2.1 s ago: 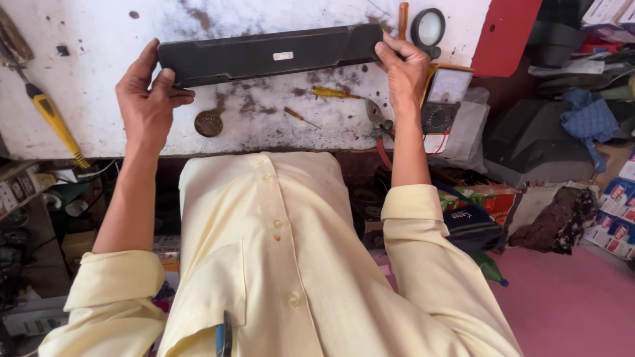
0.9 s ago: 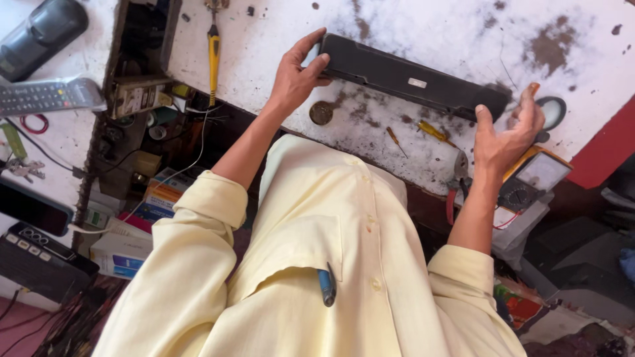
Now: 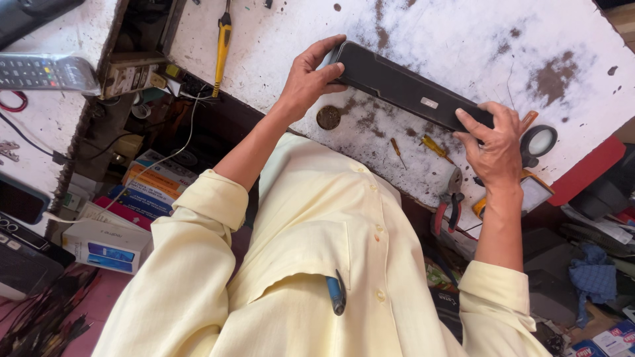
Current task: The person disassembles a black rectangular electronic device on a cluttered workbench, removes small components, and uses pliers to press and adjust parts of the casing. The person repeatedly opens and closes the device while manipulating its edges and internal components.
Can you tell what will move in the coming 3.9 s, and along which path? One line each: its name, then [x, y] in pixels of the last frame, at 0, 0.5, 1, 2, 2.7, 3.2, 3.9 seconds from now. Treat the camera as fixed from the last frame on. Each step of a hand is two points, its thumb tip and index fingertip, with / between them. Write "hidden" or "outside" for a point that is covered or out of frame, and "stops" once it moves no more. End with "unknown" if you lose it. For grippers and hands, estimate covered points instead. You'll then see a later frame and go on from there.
red-handled pliers: [451, 198] [451, 198] [451, 198] [451, 198] [451, 198] [452, 190] [386, 69]
left hand: [341, 67]/[343, 37] [341, 67]/[345, 35] [346, 59]/[346, 36] [345, 51]/[350, 36] [352, 49]/[355, 47] [352, 49]/[353, 35] [348, 45]/[349, 33]
right hand: [452, 137]/[456, 115] [458, 136]/[456, 115] [454, 135]/[449, 117] [383, 91]/[394, 65] [426, 140]/[438, 130] [437, 199]/[463, 191] [369, 99]/[390, 58]

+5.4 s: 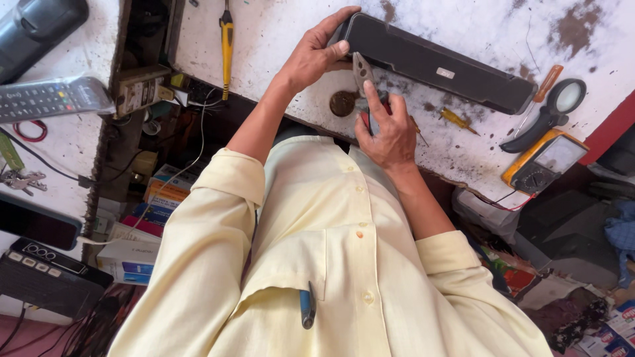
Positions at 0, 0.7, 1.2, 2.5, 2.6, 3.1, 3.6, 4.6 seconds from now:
black rectangular speaker body: [439, 63] [439, 58] [440, 59] [443, 59] [444, 60] [443, 56] [433, 53] [410, 56]
long dark mesh speaker grille: [440, 62] [442, 56] [442, 57] [445, 57] [447, 55] [444, 47] [436, 48] [414, 53]
red-handled pliers: [368, 94] [363, 96] [360, 96] [385, 133] [385, 128] [382, 130] [382, 130] [388, 100]
left hand: [350, 46]/[354, 8] [352, 42]/[356, 6] [354, 42]/[359, 5] [355, 62]/[360, 7] [358, 64]/[357, 7] [360, 44]/outside [356, 40]/outside [363, 36]/outside
right hand: [359, 120]/[366, 81] [352, 118]/[365, 85] [349, 118]/[365, 84] [372, 149]/[398, 119] [372, 146]/[396, 117] [422, 62]/[434, 42] [399, 60]/[415, 29] [380, 122]/[394, 78]

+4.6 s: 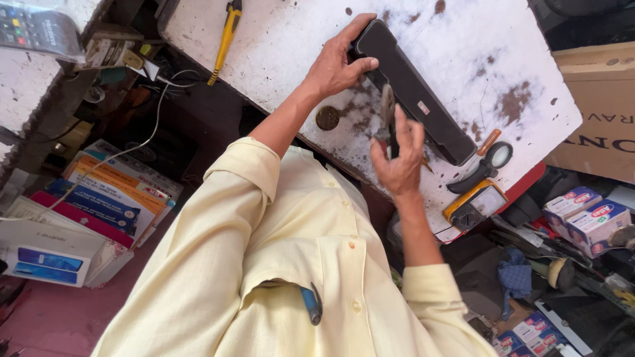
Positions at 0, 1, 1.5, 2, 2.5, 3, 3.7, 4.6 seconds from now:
black rectangular speaker body: [413, 93] [412, 102] [405, 84] [420, 110] [422, 108] [421, 110] [418, 106] [416, 110]
long dark mesh speaker grille: [417, 91] [413, 100] [407, 81] [427, 109] [429, 108] [428, 112] [422, 101] [421, 101]
red-handled pliers: [388, 124] [399, 57] [414, 79] [364, 160] [375, 154] stops
left hand: [378, 65]/[374, 13] [377, 65]/[372, 16] [375, 67]/[374, 16] [364, 73]/[380, 30] [358, 72]/[382, 30] [357, 64]/[384, 24] [346, 56]/[377, 28] [366, 50]/[381, 29]
right hand: [375, 141]/[398, 106] [408, 82]/[383, 61] [410, 102]/[429, 57] [355, 174]/[370, 149] [407, 122]/[434, 97] [405, 116]/[433, 90] [402, 118]/[430, 88] [406, 120]/[426, 91]

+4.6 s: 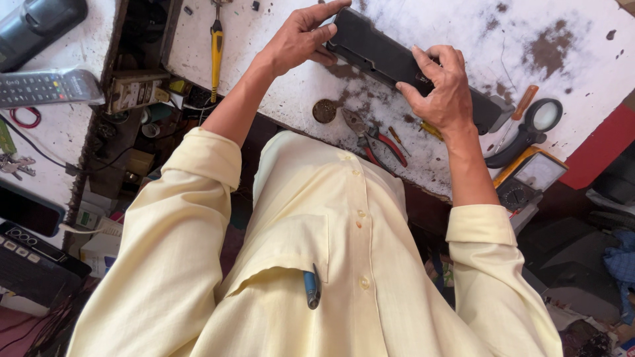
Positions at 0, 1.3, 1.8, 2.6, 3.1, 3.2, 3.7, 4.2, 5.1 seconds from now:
black rectangular speaker body: [412, 75] [437, 50] stops
long dark mesh speaker grille: [409, 63] [413, 130] [405, 138] [277, 38] [327, 54] [367, 58] [411, 90] [403, 78] [383, 98]
red-handled pliers: [371, 134] [371, 134] [371, 134] [378, 123] [374, 122] [393, 129] [447, 138] [404, 125] [443, 135]
left hand: [334, 27]/[346, 0] [397, 41]/[384, 34] [380, 46]/[390, 29] [189, 43]/[191, 43] [280, 19]/[300, 11] [333, 24]/[364, 24] [422, 19]/outside [418, 40]/[425, 27] [364, 18]/[373, 6]
right hand: [399, 88]/[411, 51] [435, 134]/[397, 130] [423, 132]/[386, 143] [385, 149]/[403, 129] [378, 145]/[395, 116] [396, 144]/[406, 123] [462, 152]/[441, 129] [405, 162]/[402, 99] [425, 163]/[436, 115]

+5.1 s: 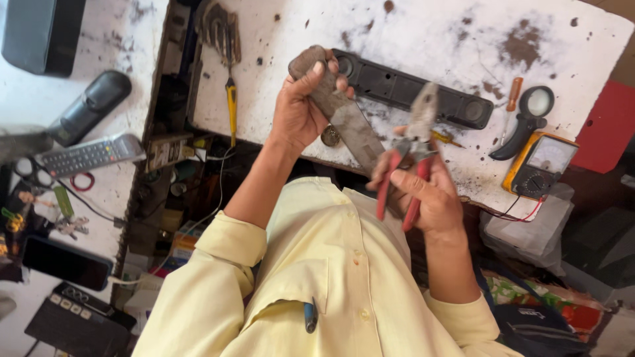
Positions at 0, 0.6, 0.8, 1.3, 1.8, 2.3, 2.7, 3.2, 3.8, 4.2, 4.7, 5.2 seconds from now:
long dark mesh speaker grille: [350, 127] [327, 158] [326, 158] [308, 126] [314, 125] [314, 126] [314, 125] [315, 128] [313, 127] [312, 127] [301, 157] [303, 156]
red-handled pliers: [415, 150] [355, 155] [352, 156] [367, 138] [349, 133] [344, 134] [340, 133] [336, 135] [336, 134] [336, 135] [417, 133] [419, 138]
left hand: [319, 69]/[325, 58] [300, 117]/[289, 106] [305, 124]/[295, 120] [307, 140]/[302, 137] [311, 139]/[308, 134] [311, 141]/[308, 134] [311, 142]/[308, 134] [311, 142]/[307, 134] [310, 143]/[307, 135] [309, 143]/[306, 134] [300, 132]/[301, 129] [299, 125]/[302, 123]
right hand: [395, 176]/[398, 134] [343, 187]/[356, 151] [340, 186]/[350, 151] [369, 159]/[363, 134] [357, 155]/[345, 126] [354, 155]/[339, 129] [352, 156]/[337, 130] [343, 157]/[331, 128] [341, 157]/[331, 128] [341, 159]/[333, 129] [412, 152]/[415, 121] [414, 158]/[417, 128]

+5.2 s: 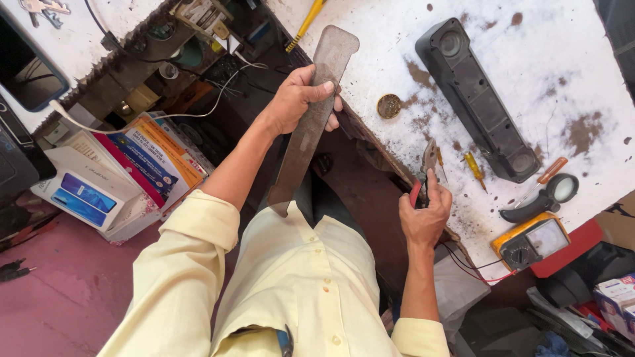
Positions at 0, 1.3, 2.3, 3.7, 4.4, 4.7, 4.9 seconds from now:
long dark mesh speaker grille: [311, 121] [329, 102] [431, 87] [413, 102] [337, 103] [328, 130] [325, 150]
left hand: [331, 84]/[335, 85] outside/[324, 54] [349, 33]/[375, 22] [350, 25]/[370, 40] [316, 48]/[352, 32] [316, 77]/[328, 69] [308, 99]/[313, 94]
right hand: [408, 196]/[432, 170] [386, 174]/[409, 151] [427, 126]/[448, 83] [398, 137]/[438, 111] [330, 167]/[333, 138] [332, 186]/[327, 161] [329, 205]/[346, 189]

